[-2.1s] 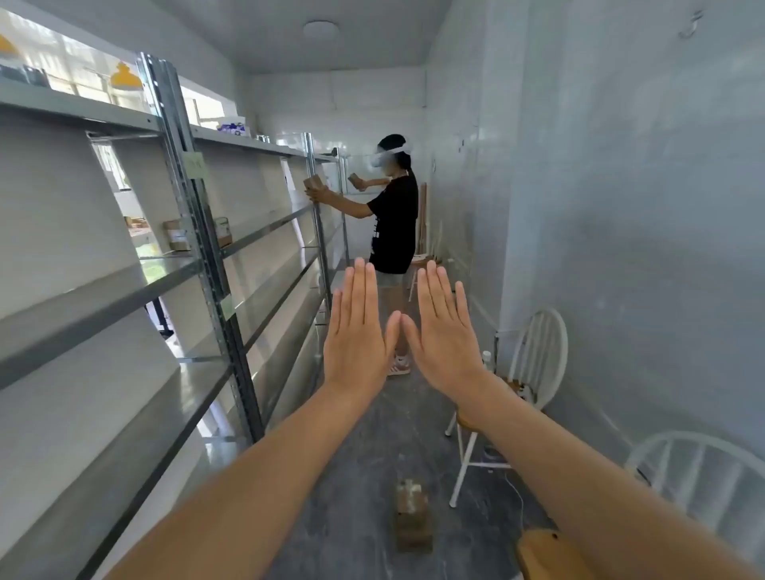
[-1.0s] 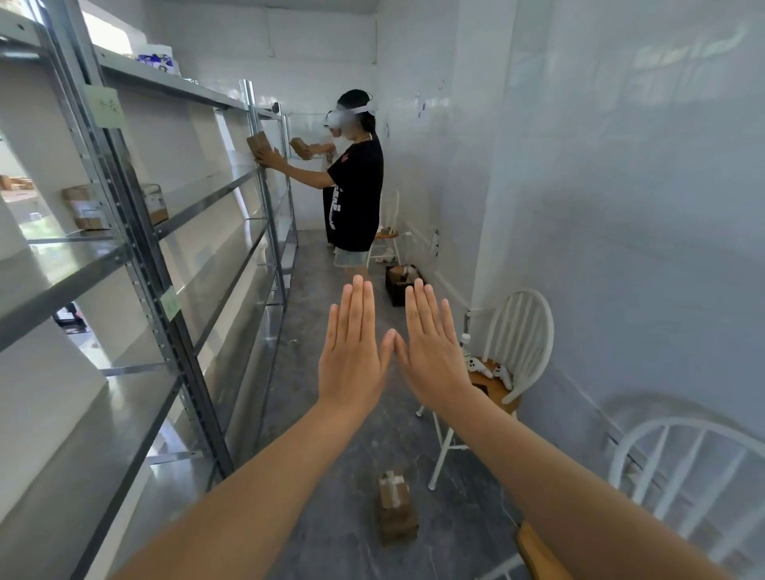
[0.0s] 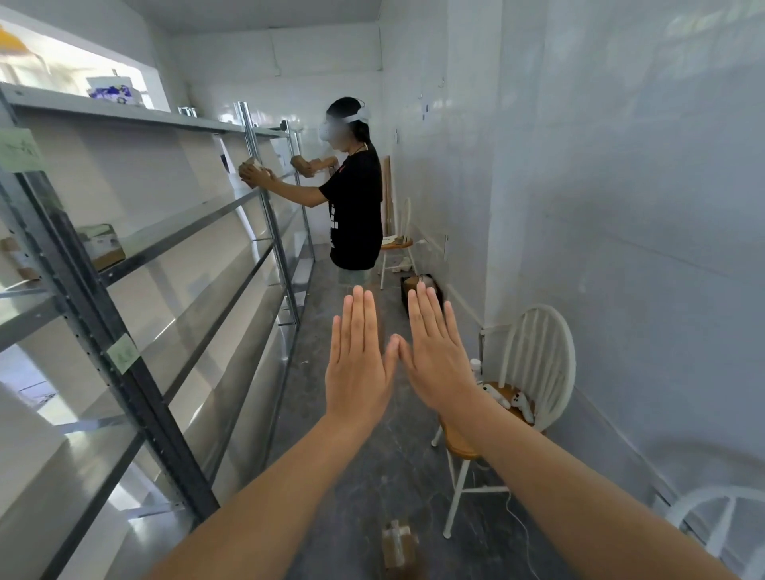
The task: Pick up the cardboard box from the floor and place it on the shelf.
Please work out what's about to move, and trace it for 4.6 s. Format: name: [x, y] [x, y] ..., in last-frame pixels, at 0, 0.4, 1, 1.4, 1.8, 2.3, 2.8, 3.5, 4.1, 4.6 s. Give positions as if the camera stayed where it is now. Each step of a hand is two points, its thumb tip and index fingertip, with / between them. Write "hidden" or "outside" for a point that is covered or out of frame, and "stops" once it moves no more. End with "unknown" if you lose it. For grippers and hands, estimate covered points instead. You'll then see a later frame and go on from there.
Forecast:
left hand: [392, 337]/[360, 295] [410, 338]/[383, 300] [385, 313]/[362, 283] [353, 312]/[334, 286] [343, 307]/[328, 282] [363, 304]/[349, 280] [383, 295]/[367, 275] [379, 337]/[362, 323] [383, 415]/[370, 406] [373, 493]/[361, 488]
right hand: [402, 333]/[416, 293] [416, 337]/[429, 301] [391, 310]/[402, 279] [357, 309]/[369, 283] [348, 304]/[360, 282] [368, 302]/[377, 281] [387, 293]/[392, 276] [382, 337]/[385, 319] [399, 428]/[405, 415] [405, 493]/[414, 484]

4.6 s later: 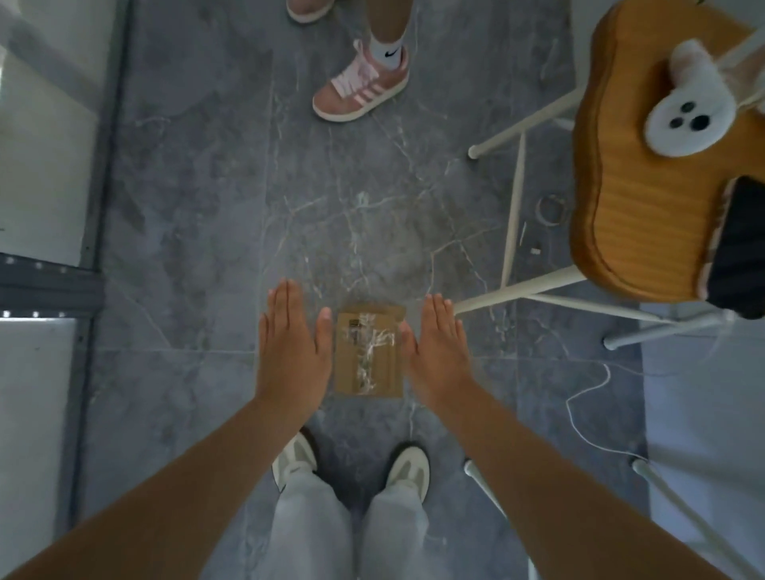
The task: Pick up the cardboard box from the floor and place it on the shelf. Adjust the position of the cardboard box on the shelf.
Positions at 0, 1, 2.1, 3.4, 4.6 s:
left hand: [321, 311]/[291, 279] [324, 328]/[342, 350] unknown
right hand: [406, 320]/[431, 291] [394, 319]/[381, 328] unknown

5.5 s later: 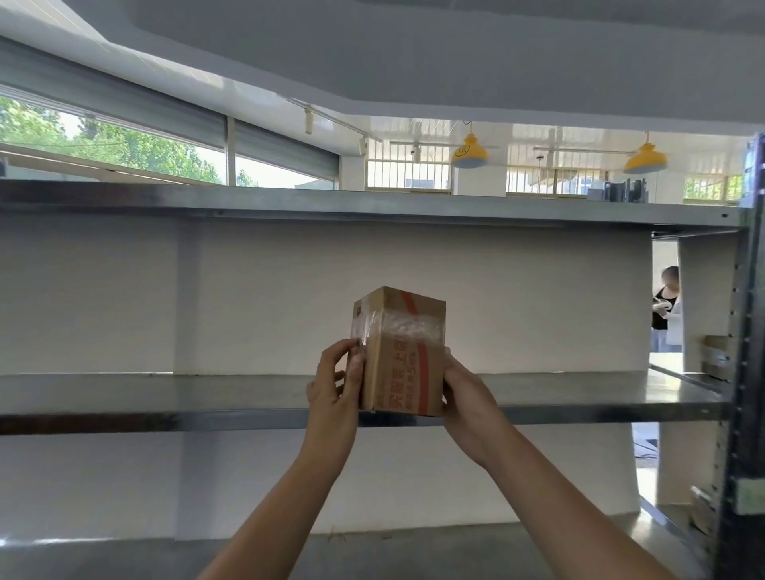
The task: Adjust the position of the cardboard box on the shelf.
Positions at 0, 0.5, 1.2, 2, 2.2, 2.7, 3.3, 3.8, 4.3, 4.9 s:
small taped cardboard box with green note: [400, 352] [390, 396] outside outside outside outside outside outside outside outside
left hand: [356, 354]/[363, 341] [341, 387]/[352, 381] outside outside outside outside outside outside outside outside
right hand: [436, 359]/[411, 354] [426, 375]/[410, 381] [416, 569]/[396, 576] outside outside outside outside outside outside outside

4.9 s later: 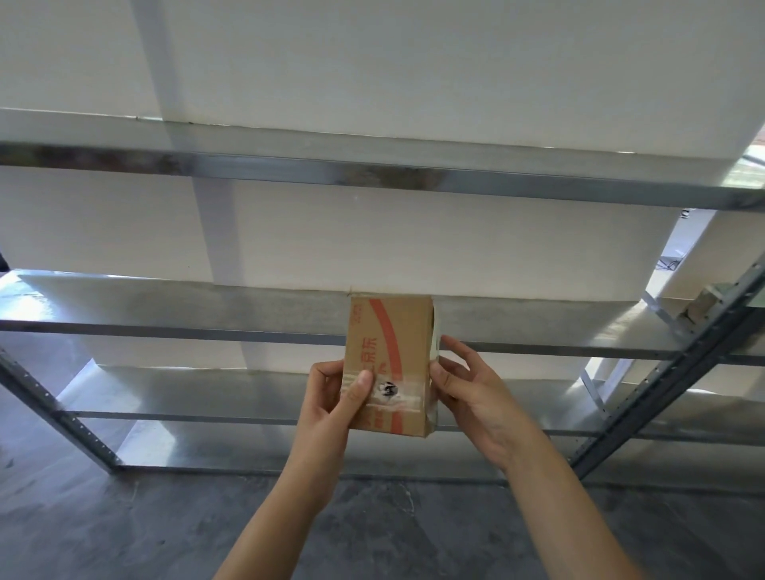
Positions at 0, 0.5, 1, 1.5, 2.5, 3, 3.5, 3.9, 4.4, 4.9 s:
small taped cardboard box with green note: [390, 364] [398, 359] [400, 349] [396, 347] [395, 351] [400, 342] [428, 352] [491, 372] [498, 403] [420, 426]
left hand: [369, 380]/[362, 369] [344, 376]/[341, 360] [391, 415]/[362, 349] [356, 397]/[317, 374] [341, 377]/[316, 353] [345, 382]/[341, 335] [362, 406]/[336, 351] [400, 402]/[416, 380] [417, 439]/[439, 430] [339, 491]/[355, 481]
right hand: [427, 370]/[431, 339] [448, 362]/[438, 340] [436, 373]/[442, 332] [480, 348]/[454, 340] [464, 363]/[442, 350] [436, 379]/[439, 336] [514, 349]/[484, 330] [560, 348]/[553, 373] [551, 375]/[538, 362] [477, 373]/[444, 357]

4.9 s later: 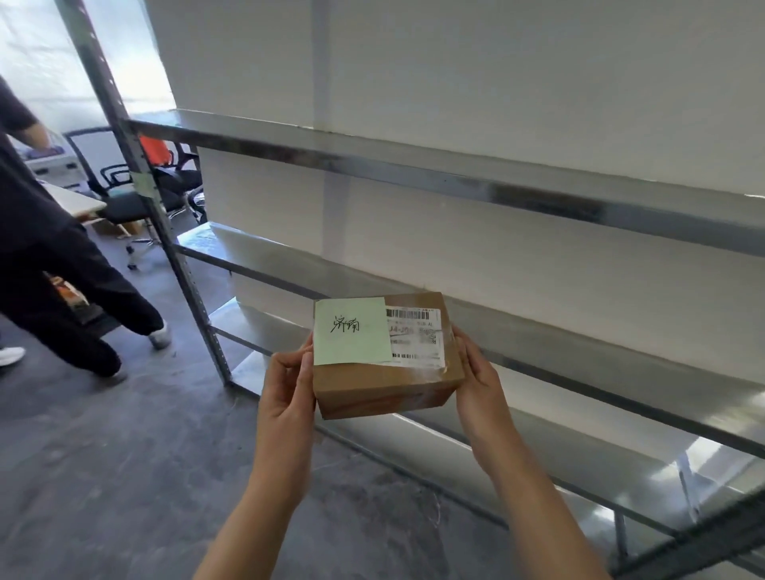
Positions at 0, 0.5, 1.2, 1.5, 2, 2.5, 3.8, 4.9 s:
small taped cardboard box with green note: [386, 354] [190, 332] outside outside [32, 250] [9, 244] [4, 207] [72, 192]
left hand: [309, 357]/[326, 364] [102, 353]/[118, 345] outside outside outside outside outside [42, 194]/[46, 192]
right hand: [452, 339]/[432, 321] [269, 307]/[250, 296] [76, 304]/[46, 297] [48, 277]/[16, 268] [89, 230]/[61, 220] [65, 227]/[44, 220] [58, 198]/[52, 199] [112, 192]/[108, 190]

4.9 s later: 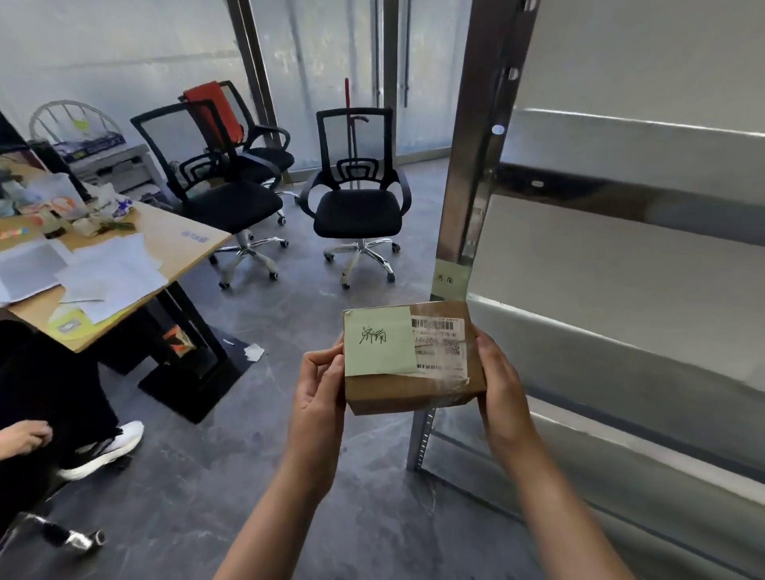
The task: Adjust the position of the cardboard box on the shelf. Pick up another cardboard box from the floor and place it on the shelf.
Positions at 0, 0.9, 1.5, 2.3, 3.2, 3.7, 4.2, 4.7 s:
small taped cardboard box with green note: [412, 356] [459, 371] [515, 370] [539, 345] [540, 346] [535, 342] [535, 342] hidden
left hand: [340, 360]/[351, 358] [407, 340]/[413, 347] [454, 338]/[468, 344] [502, 321]/[509, 316] [510, 324]/[512, 325] [620, 348]/[621, 318] outside unknown
right hand: [480, 339]/[450, 324] [511, 377]/[506, 349] [577, 380]/[574, 352] [598, 346]/[586, 328] [621, 356]/[601, 352] [705, 399]/[736, 379] outside unknown

